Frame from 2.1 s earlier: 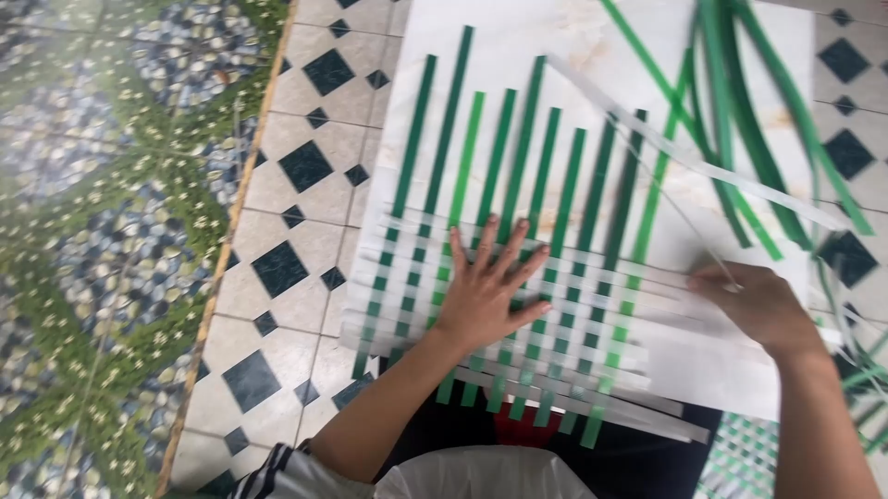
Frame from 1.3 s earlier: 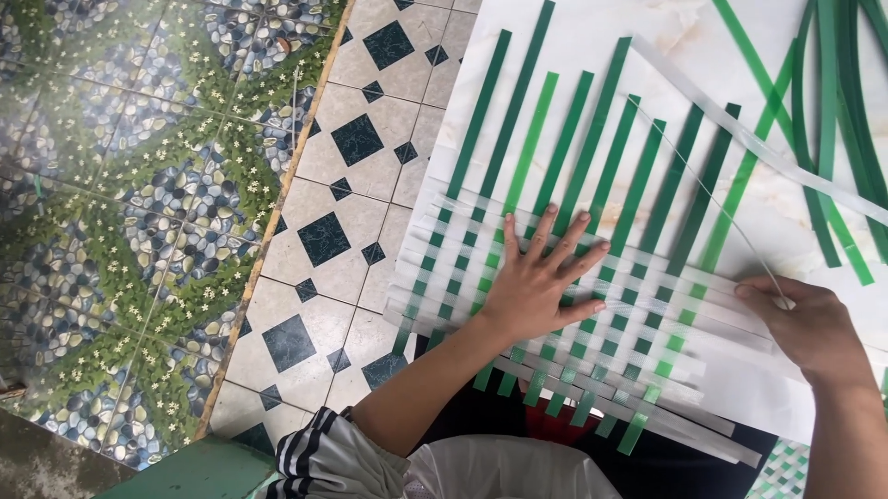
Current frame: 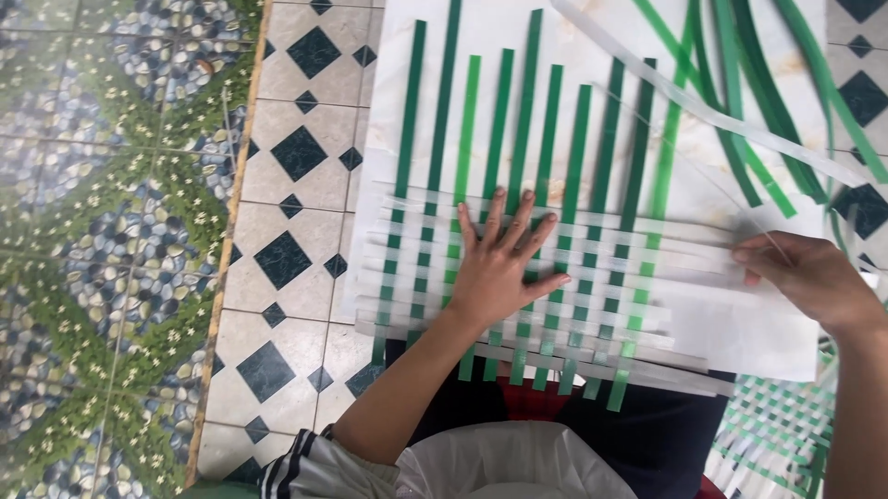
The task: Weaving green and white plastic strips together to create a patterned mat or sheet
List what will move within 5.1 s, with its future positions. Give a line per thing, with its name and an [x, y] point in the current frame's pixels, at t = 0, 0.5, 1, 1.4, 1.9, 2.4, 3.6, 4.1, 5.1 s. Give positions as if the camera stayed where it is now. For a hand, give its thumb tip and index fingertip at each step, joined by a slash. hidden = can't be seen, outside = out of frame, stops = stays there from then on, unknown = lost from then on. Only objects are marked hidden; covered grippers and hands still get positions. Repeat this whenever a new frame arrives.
translucent white plastic strip: [763, 233] [752, 228] [747, 229] [742, 233] [742, 232] [736, 231] [744, 248] [733, 246] [719, 247]
left hand: [571, 285]/[556, 212] [570, 285]/[557, 213] [572, 286]/[558, 214] [572, 285]/[560, 216] [572, 286]/[564, 217] [572, 288]/[566, 217] [574, 286]/[567, 219] [573, 286]/[565, 216] [516, 237]/[477, 184]
right hand: [738, 253]/[736, 259] [730, 252]/[727, 265] [728, 255]/[718, 265] [720, 255]/[711, 263] [724, 254]/[713, 264] [721, 254]/[711, 262] [713, 267]/[710, 270] [693, 260]/[693, 276] [692, 264]/[691, 282]

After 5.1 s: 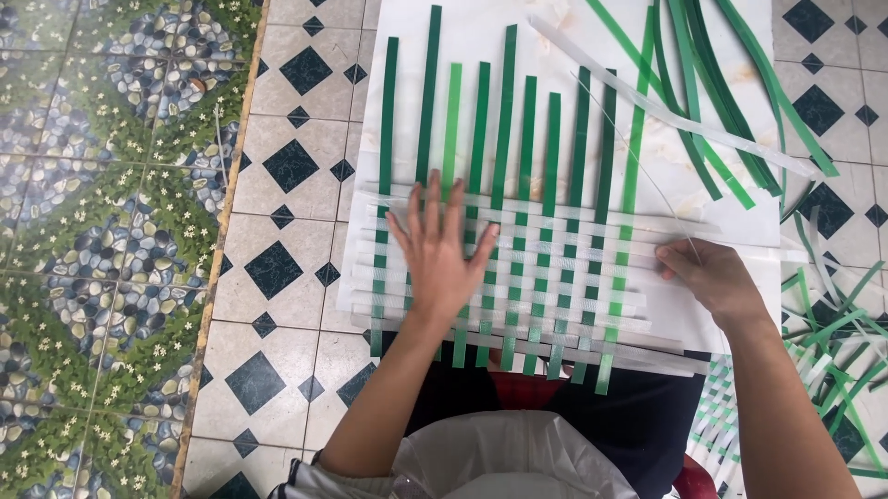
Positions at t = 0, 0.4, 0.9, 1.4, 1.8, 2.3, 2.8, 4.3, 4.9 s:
translucent white plastic strip: [683, 233] [683, 229] [683, 230] [686, 232] [686, 233] [681, 238] [725, 246] [717, 244] [705, 246]
left hand: [497, 224]/[461, 176] [426, 244]/[339, 194] [431, 242]/[348, 188] [380, 188]/[377, 189] [376, 188]/[382, 195] [455, 252]/[397, 211] [579, 301]/[550, 230] [578, 297]/[556, 231] [579, 298]/[557, 231]
right hand: [660, 249]/[660, 267] [661, 250]/[659, 265] [661, 252]/[659, 268] [662, 251]/[662, 269] [661, 251]/[661, 268] [662, 251]/[678, 259] [702, 270]/[706, 269] [682, 272]/[688, 278] [672, 273]/[674, 268]

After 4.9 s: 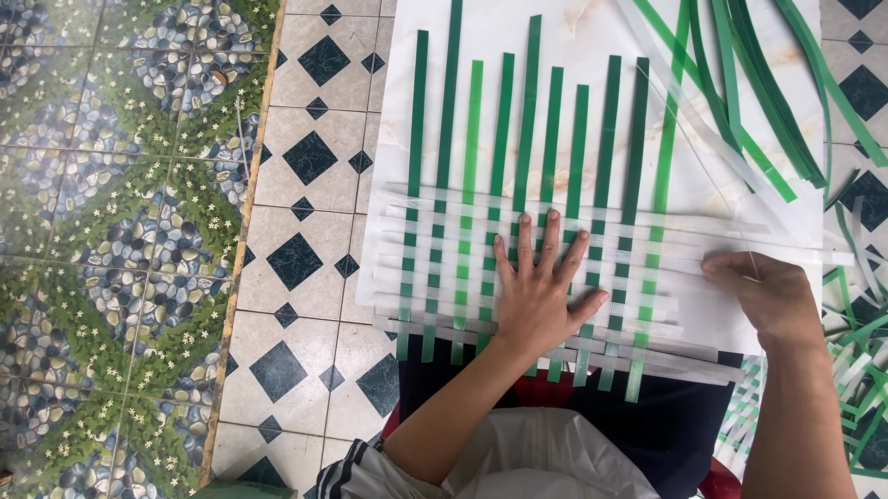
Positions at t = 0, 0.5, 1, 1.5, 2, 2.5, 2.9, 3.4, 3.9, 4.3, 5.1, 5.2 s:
translucent white plastic strip: [745, 244] [741, 246] [841, 264] [853, 268] [838, 274] [829, 271] [842, 275] [823, 273] [850, 277] [836, 273] [825, 270] [835, 270]
right hand: [707, 272]/[709, 267] [700, 269]/[707, 272] [790, 282]/[797, 288] [809, 288]/[805, 298] [781, 292]/[774, 295] [768, 292]/[766, 293] [779, 291]/[781, 296] [765, 285]/[767, 289] [779, 285]/[770, 292] [758, 283]/[750, 288] [757, 282]/[745, 289] [765, 283]/[759, 288]

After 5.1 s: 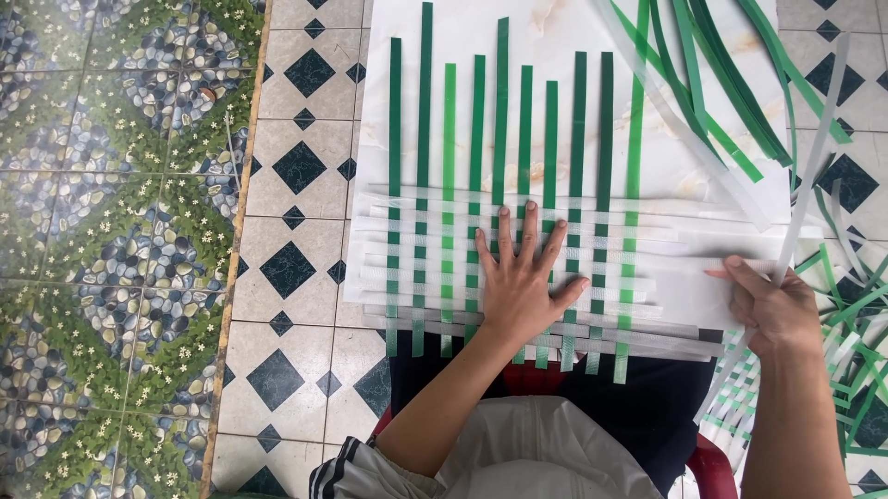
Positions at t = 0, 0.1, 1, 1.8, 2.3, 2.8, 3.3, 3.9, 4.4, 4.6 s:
translucent white plastic strip: [791, 241] [799, 240] [677, 235] [648, 227] [623, 259] [616, 254] [617, 249] [629, 246] [794, 243] [744, 249]
left hand: [588, 282]/[564, 218] [589, 282]/[564, 218] [589, 282]/[565, 218] [590, 284]/[566, 219] [576, 270]/[544, 209] [379, 299]/[377, 185] [396, 295]/[410, 177] [469, 280]/[433, 181] [547, 302]/[516, 225] [548, 301]/[516, 225]
right hand: [728, 258]/[718, 265] [735, 258]/[731, 264] [651, 258]/[655, 254] [634, 254]/[638, 262] [608, 285]/[627, 247] [608, 290]/[623, 247] [610, 284]/[623, 241] [615, 280]/[635, 235] [761, 252]/[739, 252] [715, 265]/[702, 267]

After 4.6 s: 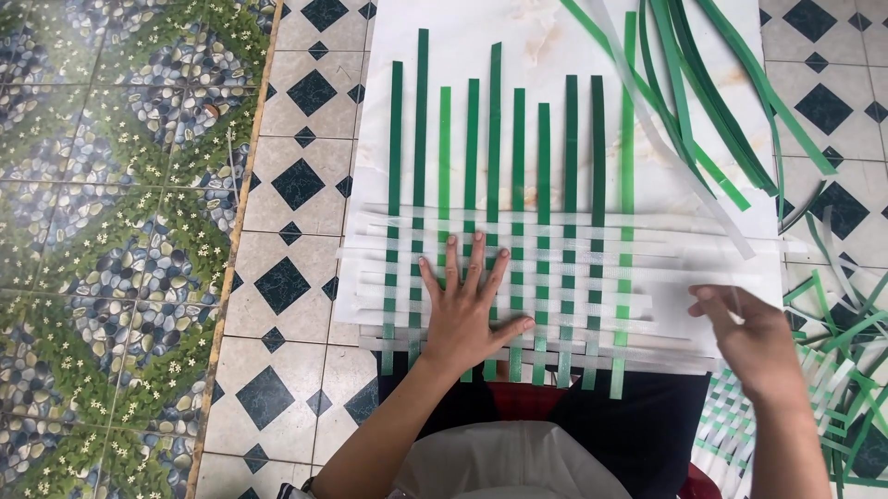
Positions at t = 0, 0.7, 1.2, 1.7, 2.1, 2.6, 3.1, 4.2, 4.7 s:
translucent white plastic strip: [730, 277] [660, 272] [671, 267] [667, 268] [663, 269] [674, 270] [667, 287] [671, 297] [661, 294]
right hand: [702, 292]/[689, 294] [640, 291]/[631, 284] [642, 296]/[637, 296] [635, 296]/[634, 301] [641, 293]/[636, 303] [651, 297]/[646, 308] [641, 308]/[640, 306] [666, 321]/[653, 332] [632, 318]/[651, 310]

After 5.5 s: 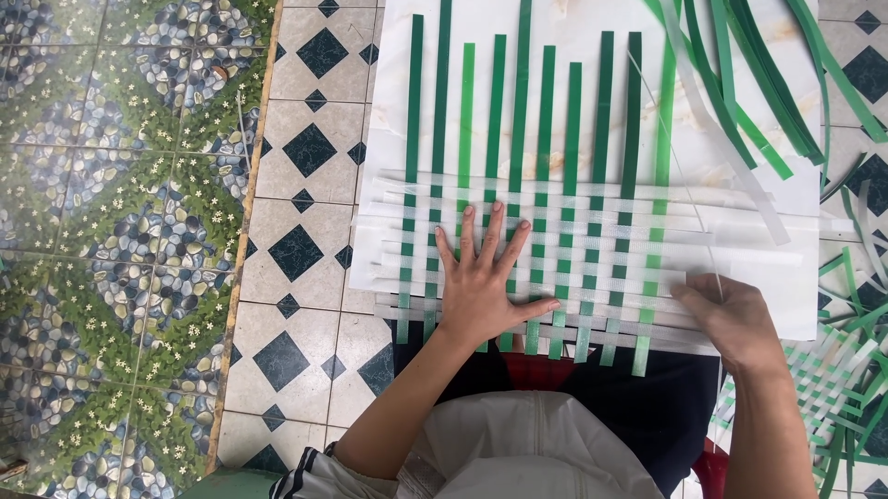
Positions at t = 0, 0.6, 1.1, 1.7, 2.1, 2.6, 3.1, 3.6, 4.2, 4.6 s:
green and white woven mat: [527, 227] [527, 227] [527, 227] [527, 227] [527, 227] [527, 227] [527, 221] [524, 188] [520, 182] [516, 176]
translucent white plastic strip: [712, 259] [700, 274] [717, 270] [730, 292] [806, 293] [754, 306] [779, 307] [783, 277] [687, 259] [587, 275]
left hand: [564, 306]/[529, 221] [563, 308]/[527, 219] [563, 309]/[526, 221] [563, 309]/[527, 223] [563, 309]/[527, 222] [560, 324]/[527, 231] [502, 324]/[517, 315] [489, 293]/[506, 278] [473, 288]/[514, 252] [486, 281]/[513, 254]
right hand: [672, 285]/[680, 284] [671, 301]/[668, 305] [679, 301]/[679, 302] [701, 319]/[697, 315] [773, 323]/[780, 362] [715, 338]/[728, 346] [737, 334]/[735, 353] [738, 298]/[732, 303] [639, 293]/[670, 241] [591, 300]/[590, 231]

